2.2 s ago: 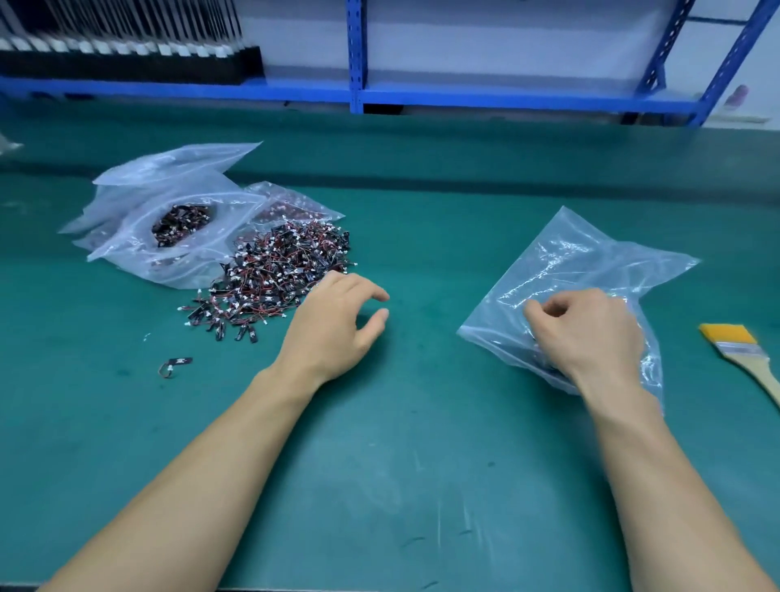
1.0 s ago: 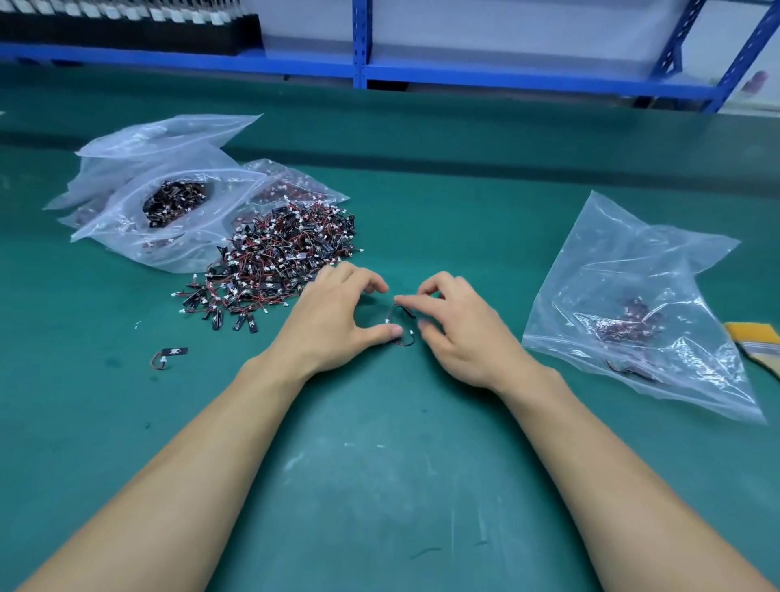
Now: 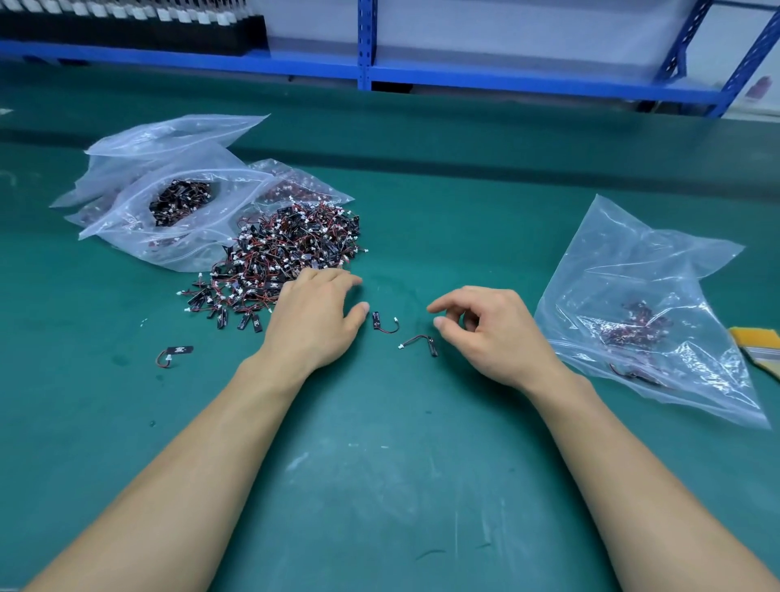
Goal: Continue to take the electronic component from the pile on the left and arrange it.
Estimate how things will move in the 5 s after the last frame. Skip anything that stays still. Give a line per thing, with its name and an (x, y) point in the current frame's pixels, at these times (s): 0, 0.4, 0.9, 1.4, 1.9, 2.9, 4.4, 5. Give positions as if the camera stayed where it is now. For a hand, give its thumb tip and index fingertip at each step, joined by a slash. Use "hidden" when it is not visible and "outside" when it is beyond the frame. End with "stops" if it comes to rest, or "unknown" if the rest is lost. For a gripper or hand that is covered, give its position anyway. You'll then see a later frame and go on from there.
small black component with red wire: (380, 325) (380, 325) (383, 325) (381, 332) (375, 345) stops
small black component with red wire: (424, 341) (424, 341) (424, 341) (424, 341) (416, 336) (405, 333) stops
small black component with red wire: hidden (397, 299) (405, 297) (453, 333) (451, 336) (445, 343) stops
small black component with red wire: hidden hidden hidden hidden hidden hidden (352, 292) (438, 305)
left hand: (366, 299)/(358, 274) (368, 304)/(403, 271) (373, 316)/(383, 298) (374, 329)/(376, 324) (347, 298)/(362, 274) (345, 339)/(362, 321) (337, 293)/(350, 266) (362, 293)/(371, 261)
right hand: (438, 320)/(428, 314) (448, 313)/(434, 306) (409, 313)/(401, 297) (460, 345)/(454, 341) (421, 341)/(419, 334) (447, 331)/(433, 316) (430, 318)/(426, 308) (448, 306)/(456, 319)

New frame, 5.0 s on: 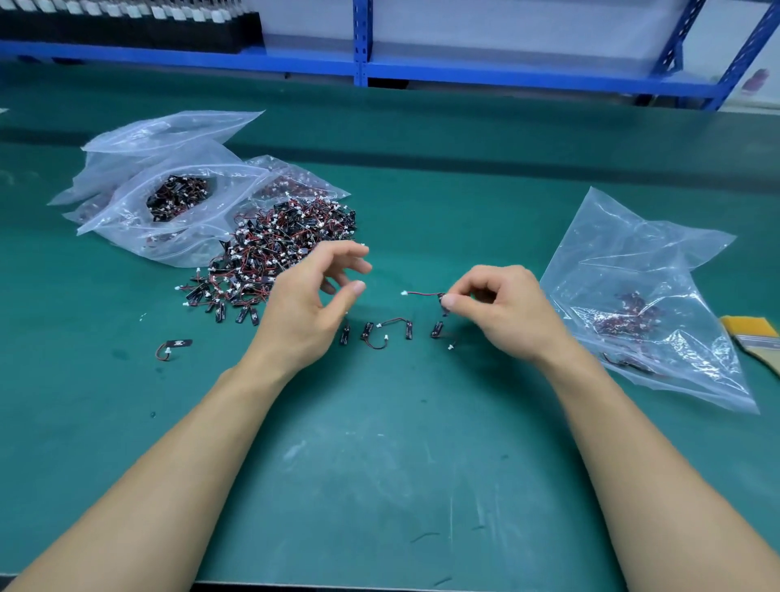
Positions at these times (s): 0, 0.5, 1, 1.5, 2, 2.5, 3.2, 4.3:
small black component with red wire: (433, 297) (462, 326) stops
small black component with red wire: hidden hidden (320, 285) (320, 297) (322, 295) (352, 348) (351, 379) (351, 391)
small black component with red wire: hidden hidden hidden hidden hidden (365, 334) (372, 364) (373, 375)
left hand: (358, 286)/(366, 253) (315, 279)/(326, 259) (317, 294)/(323, 263) (323, 299)/(329, 264) (312, 295)/(319, 281) (357, 334)/(359, 323) (362, 344)/(372, 344) (302, 304)/(308, 281)
right hand: (442, 297)/(451, 310) (497, 299)/(497, 322) (474, 285)/(483, 315) (470, 286)/(478, 316) (453, 294)/(463, 321) stops

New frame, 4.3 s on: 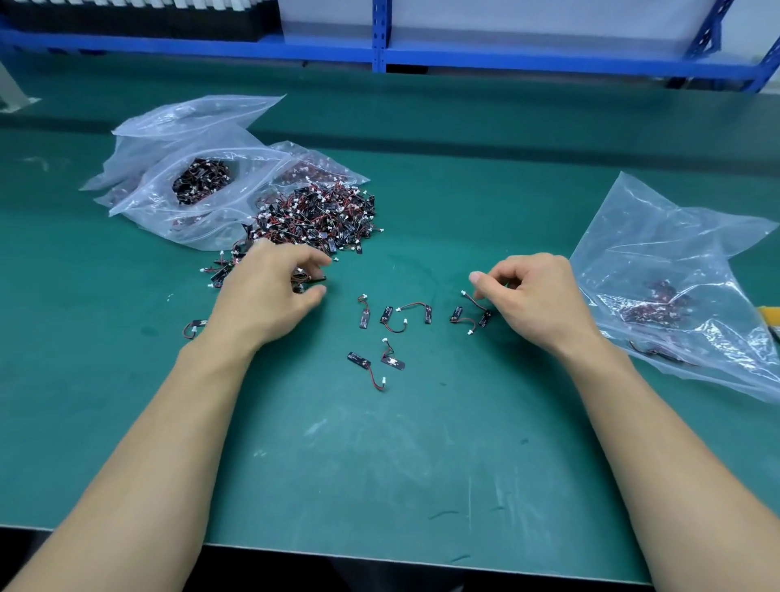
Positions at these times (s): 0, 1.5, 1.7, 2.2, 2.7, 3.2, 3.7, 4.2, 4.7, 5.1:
small black component with red wire: (307, 281) (419, 351) (420, 351) (419, 353) stops
small black component with red wire: hidden hidden hidden hidden hidden (302, 274) (313, 266) (312, 267) (400, 294) (423, 304)
left hand: (322, 286)/(328, 264) (437, 329)/(443, 311) (439, 325)/(446, 307) (450, 338)/(483, 318) (473, 344)/(473, 313) (298, 279)/(311, 267) (309, 251)/(316, 245) (318, 245)/(307, 223) (395, 281)/(392, 249) (410, 286)/(407, 259)
right hand: (475, 273)/(482, 300) (473, 270)/(476, 295) (473, 268)/(476, 295) (470, 271)/(475, 296) (468, 274)/(475, 299) (468, 274)/(476, 300) (471, 273)/(476, 300) (471, 273)/(476, 299) (435, 294)/(434, 291) (436, 290)/(439, 306)

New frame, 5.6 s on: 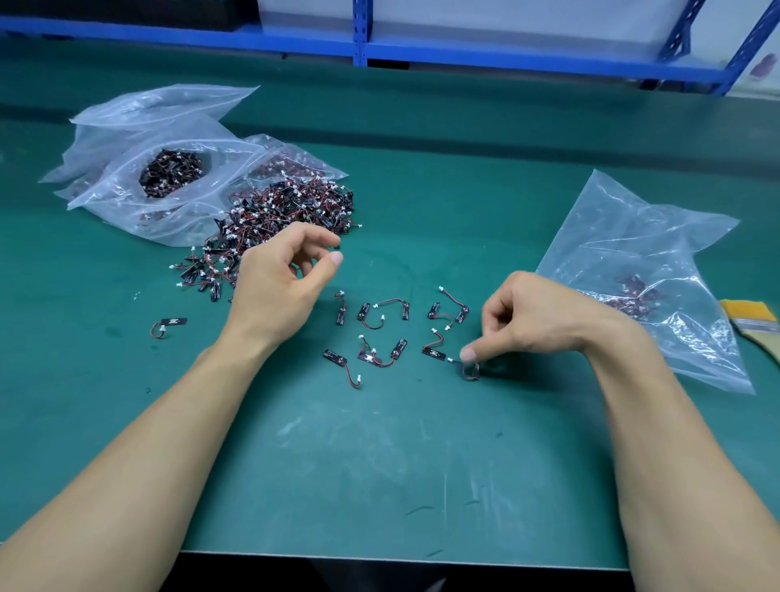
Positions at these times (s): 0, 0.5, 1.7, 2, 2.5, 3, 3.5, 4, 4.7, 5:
small black component with red wire: (435, 348) (427, 358) (426, 365) stops
left hand: (337, 255)/(340, 244) (334, 261)/(338, 252) (320, 259)/(332, 258) stops
right hand: (459, 356)/(502, 348) (428, 360)/(441, 356) (475, 251)/(474, 279) stops

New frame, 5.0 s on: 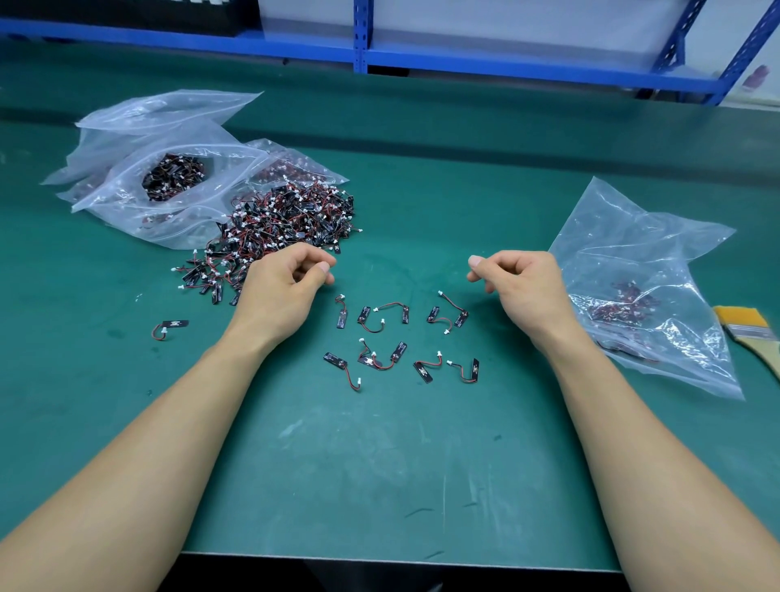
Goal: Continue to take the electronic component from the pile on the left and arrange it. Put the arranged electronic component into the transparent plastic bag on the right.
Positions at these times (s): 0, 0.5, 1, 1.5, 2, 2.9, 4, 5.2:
transparent plastic bag with a few components: (635, 288) (635, 288) (635, 288) (635, 288) (635, 288) (591, 278) (598, 272) (594, 270)
left hand: (322, 265)/(334, 264) (322, 265)/(335, 265) (322, 266)/(335, 265) (323, 265)/(335, 264) (336, 269)/(342, 265) (463, 329)/(461, 296) (473, 315)/(480, 306) (412, 350)/(431, 329)
right hand: (472, 257)/(472, 281) (472, 258)/(472, 283) (471, 259)/(470, 284) (469, 260)/(469, 284) (490, 299)/(504, 294) (502, 300)/(498, 285) (525, 270)/(528, 280) (540, 256)/(536, 267)

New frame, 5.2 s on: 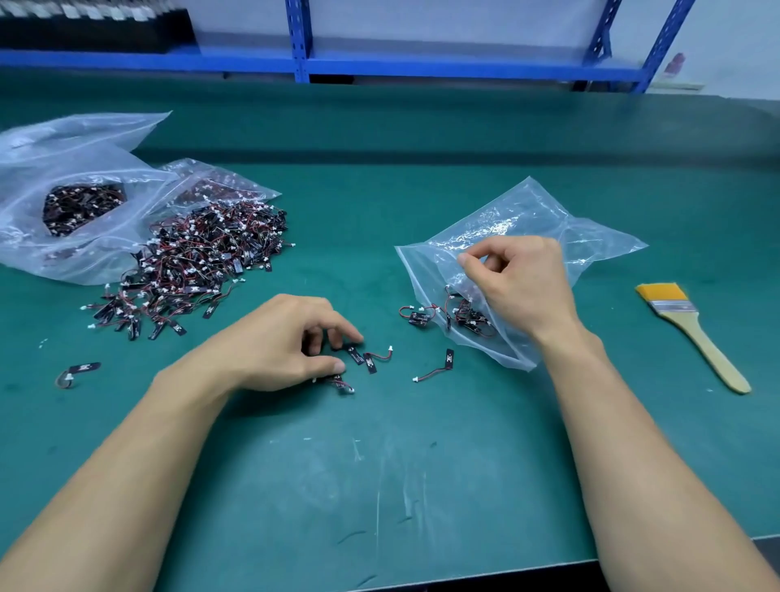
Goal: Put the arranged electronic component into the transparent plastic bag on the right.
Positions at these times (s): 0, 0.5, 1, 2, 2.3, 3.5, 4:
left hand: (345, 364)/(363, 340) (368, 370)/(373, 302) (431, 343)/(430, 324) (462, 289)/(445, 264) (447, 341)/(396, 317) (467, 291)/(467, 273) (459, 334)/(464, 322)

